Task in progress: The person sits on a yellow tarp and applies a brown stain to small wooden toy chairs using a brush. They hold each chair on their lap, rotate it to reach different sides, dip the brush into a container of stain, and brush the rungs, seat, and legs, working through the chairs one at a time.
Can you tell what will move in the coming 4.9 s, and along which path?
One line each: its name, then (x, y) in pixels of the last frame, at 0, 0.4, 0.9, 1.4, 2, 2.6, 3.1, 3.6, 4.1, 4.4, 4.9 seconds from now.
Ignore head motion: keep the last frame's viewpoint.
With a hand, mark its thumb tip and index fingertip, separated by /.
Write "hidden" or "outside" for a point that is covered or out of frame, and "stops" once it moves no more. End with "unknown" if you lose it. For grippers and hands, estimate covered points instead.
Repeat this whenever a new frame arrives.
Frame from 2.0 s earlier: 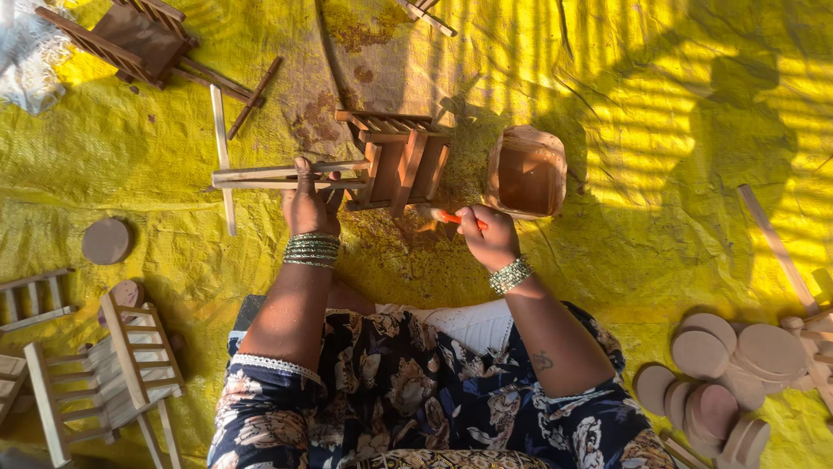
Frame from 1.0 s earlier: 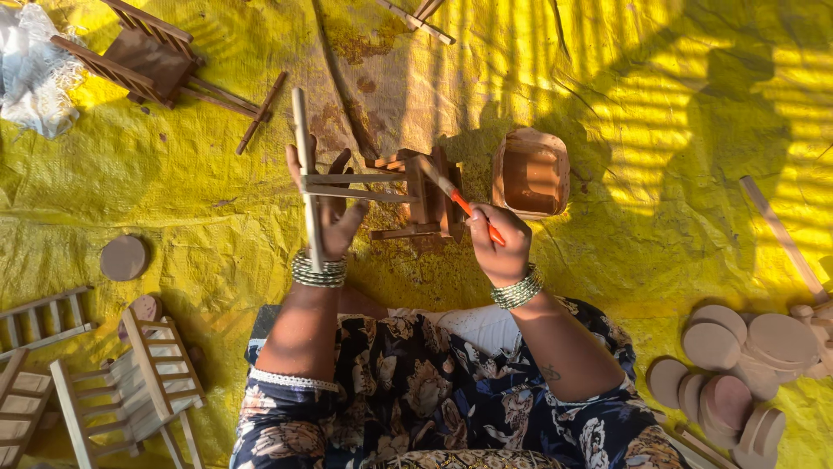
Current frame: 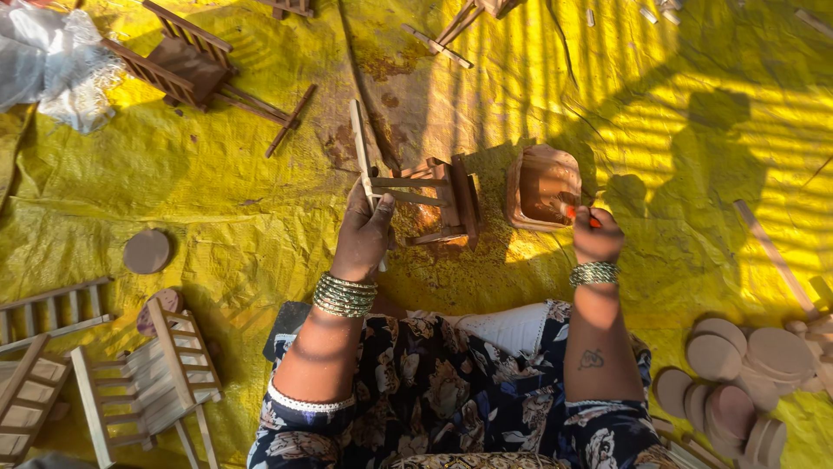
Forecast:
wooden toy cart with pale crossbar: (432, 195) (453, 204) (444, 196) (437, 196) (435, 194) (430, 194) stops
orange-handled paintbrush: (581, 214) (580, 209) (563, 214) (557, 214) (560, 212) (522, 200) (461, 196) (454, 185) (451, 193) (483, 198) (451, 191)
left hand: (390, 197)/(381, 171) (413, 213)/(418, 190) (395, 202)/(382, 179) (385, 196)/(375, 175) (384, 189)/(374, 170) (363, 180)/(358, 164) (368, 175)/(366, 160) (367, 176)/(368, 162) stops
right hand: (583, 197)/(588, 202) (592, 197)/(588, 205) (571, 200)/(569, 202) (573, 197)/(564, 203) (578, 194)/(568, 199) (565, 193)/(545, 198) (495, 195)/(481, 197) (489, 184)/(478, 184) (484, 197)/(472, 197) (502, 195)/(497, 197) (479, 193)/(470, 193)

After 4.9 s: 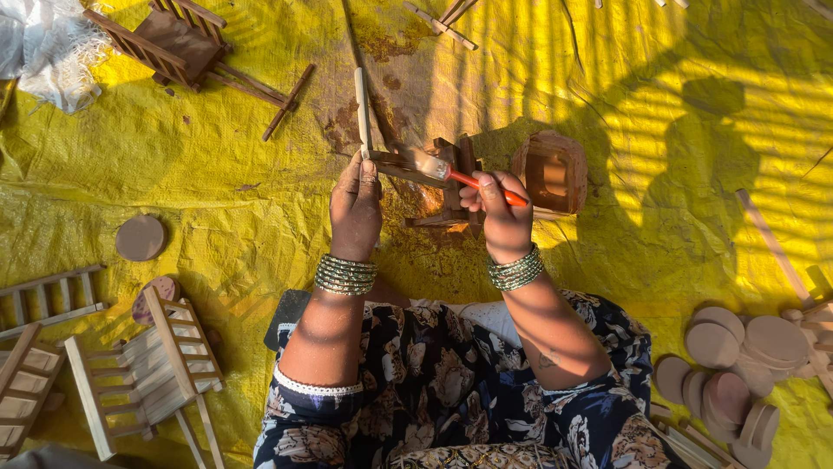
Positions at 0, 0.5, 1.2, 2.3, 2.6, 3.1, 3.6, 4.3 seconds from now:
orange-handled paintbrush: (458, 177) (449, 174) (452, 173) (456, 189) (480, 187) (469, 189) (481, 188) (503, 182)
right hand: (486, 180)/(478, 179) (482, 181)/(472, 178) (486, 176)/(475, 174) (472, 197)/(467, 192) (494, 191)/(488, 186) (478, 199)/(476, 187) (494, 197)/(493, 188) (513, 195)/(510, 189)

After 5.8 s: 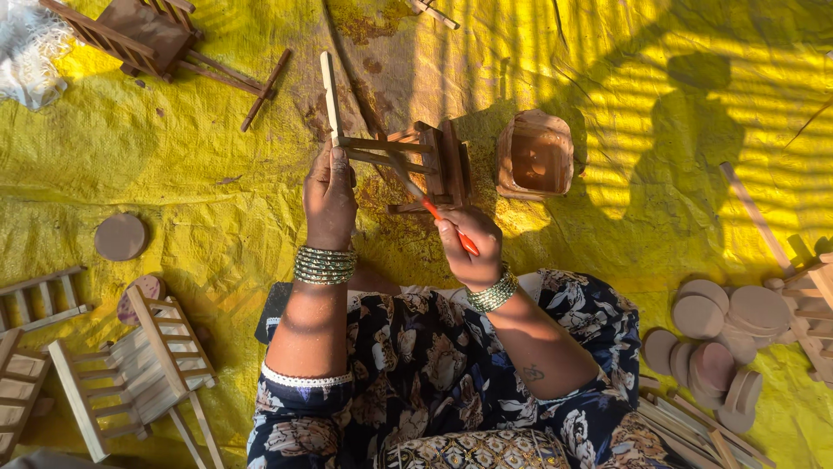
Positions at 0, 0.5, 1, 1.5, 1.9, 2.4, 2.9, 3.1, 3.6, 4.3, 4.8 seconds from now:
orange-handled paintbrush: (431, 208) (424, 213) (466, 199) (447, 202) (421, 200) (434, 206) (497, 187) (470, 188) (455, 214) (461, 203) (464, 199)
left hand: (341, 151)/(348, 135) (349, 157)/(352, 139) (347, 154)/(348, 137) (351, 153)/(351, 137) stops
right hand: (444, 223)/(441, 215) (439, 227)/(436, 217) (474, 205)/(474, 197) (452, 208)/(452, 198) (434, 216)/(434, 205) (444, 216)/(443, 207) (506, 195)/(507, 189) (486, 206)/(487, 196) (458, 224)/(457, 213) (464, 212)/(463, 205) (478, 222)/(476, 212)

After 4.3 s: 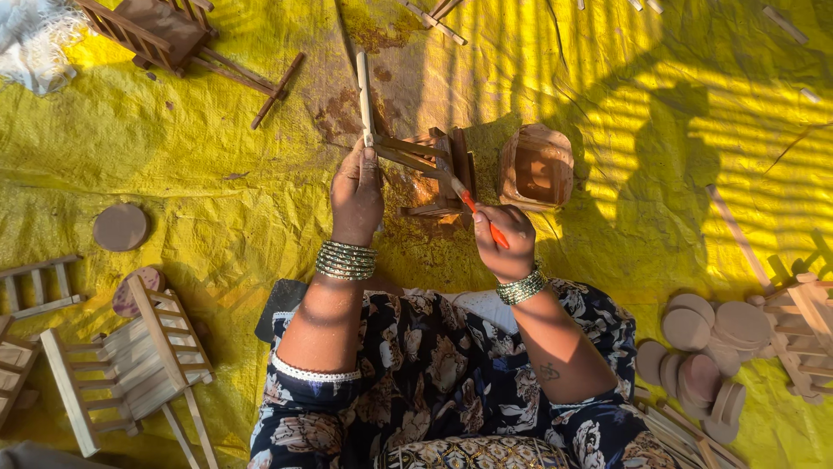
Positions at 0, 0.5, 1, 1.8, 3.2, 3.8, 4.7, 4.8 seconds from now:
wooden toy cart with pale crossbar: (429, 165) (431, 167) (429, 170) (433, 170) (441, 175) (440, 181) (465, 196) (461, 199)
orange-handled paintbrush: (472, 206) (477, 202) (459, 217) (462, 215) (478, 229) (484, 238) (568, 194) (571, 195)
left hand: (371, 154)/(373, 136) (371, 153)/(376, 137) (376, 154)/(375, 137) (387, 156)/(384, 137) (380, 161)/(380, 139) (414, 177)/(400, 153) (415, 211)/(421, 185) (407, 200)/(414, 171)
right hand: (475, 215)/(475, 207) (490, 224)/(488, 214) (473, 233)/(470, 222) (481, 235)/(478, 225) (480, 239)/(480, 227) (490, 252)/(490, 239) (576, 190)/(576, 189) (583, 190)/(581, 189)

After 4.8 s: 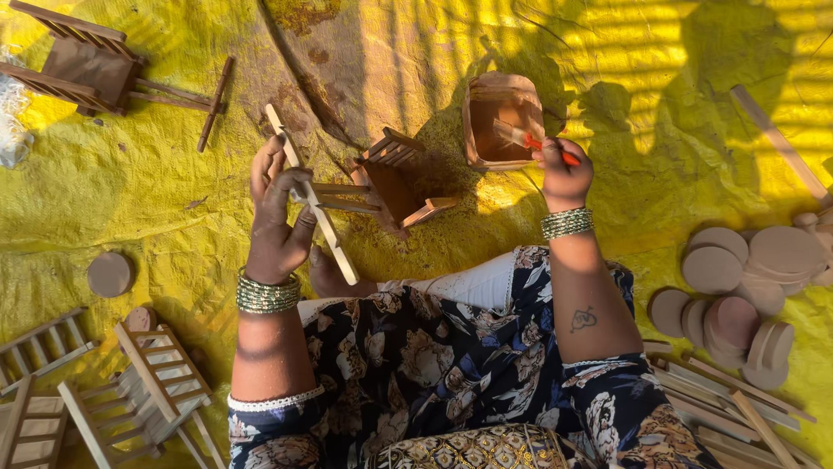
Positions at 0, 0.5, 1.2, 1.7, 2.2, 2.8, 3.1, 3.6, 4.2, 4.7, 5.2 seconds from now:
wooden toy cart with pale crossbar: (377, 190) (374, 198) (363, 164) (361, 165) (361, 164) (362, 167) (360, 168) stops
orange-handled paintbrush: (535, 143) (545, 144) (538, 141) (515, 157) (513, 159) (521, 144) (527, 143) (515, 137) (405, 206) (419, 204) (397, 223)
left hand: (317, 206)/(312, 174) (318, 255)/(299, 173) (286, 190)/(272, 185) (286, 180)/(269, 182) (299, 185)/(268, 177) (299, 187)/(272, 178) (307, 191)/(276, 174) (303, 185)/(277, 175) (304, 189)/(279, 176) stops
right hand: (547, 136)/(546, 133) (564, 135)/(561, 136) (546, 138)/(547, 134) (517, 153)/(516, 149) (517, 156)/(517, 152) (528, 144)/(528, 140) (525, 139)/(525, 136) (528, 138)/(525, 131) (421, 229)/(414, 214) (426, 228)/(421, 209) (419, 245)/(411, 227)

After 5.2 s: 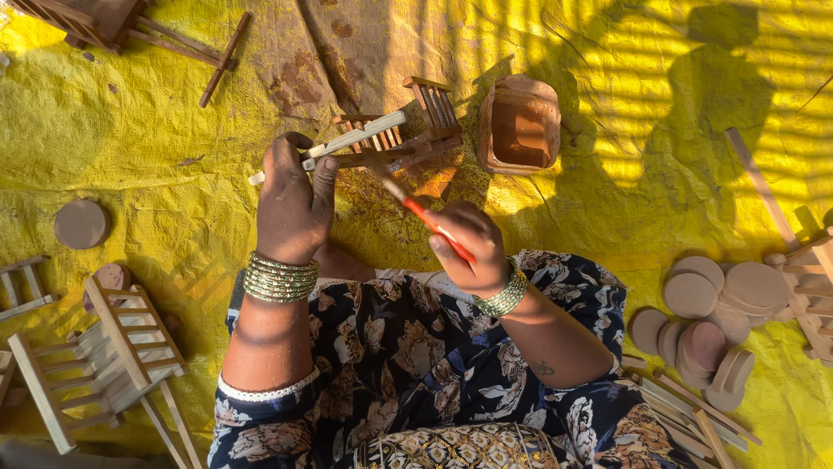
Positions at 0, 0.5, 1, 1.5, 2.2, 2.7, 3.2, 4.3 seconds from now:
wooden toy cart with pale crossbar: (388, 139) (390, 139) (386, 167) (391, 176) (408, 174) (409, 169) stops
orange-handled paintbrush: (418, 208) (416, 209) (445, 192) (447, 188) (441, 195) (438, 193) (430, 200) (406, 217)
left hand: (334, 159)/(308, 141) (344, 164)/(315, 139) (311, 144)/(245, 122) (369, 213)/(306, 141) (367, 212)/(328, 134) (355, 196)/(323, 137) (350, 182)/(326, 143) (334, 170)/(319, 140)
right hand: (436, 234)/(432, 214) (430, 237)/(424, 215) (456, 209)/(452, 192) (460, 212)/(461, 191) (452, 208)/(449, 199) (447, 207)/(446, 197) (434, 217)/(433, 202) (408, 235)/(404, 220)

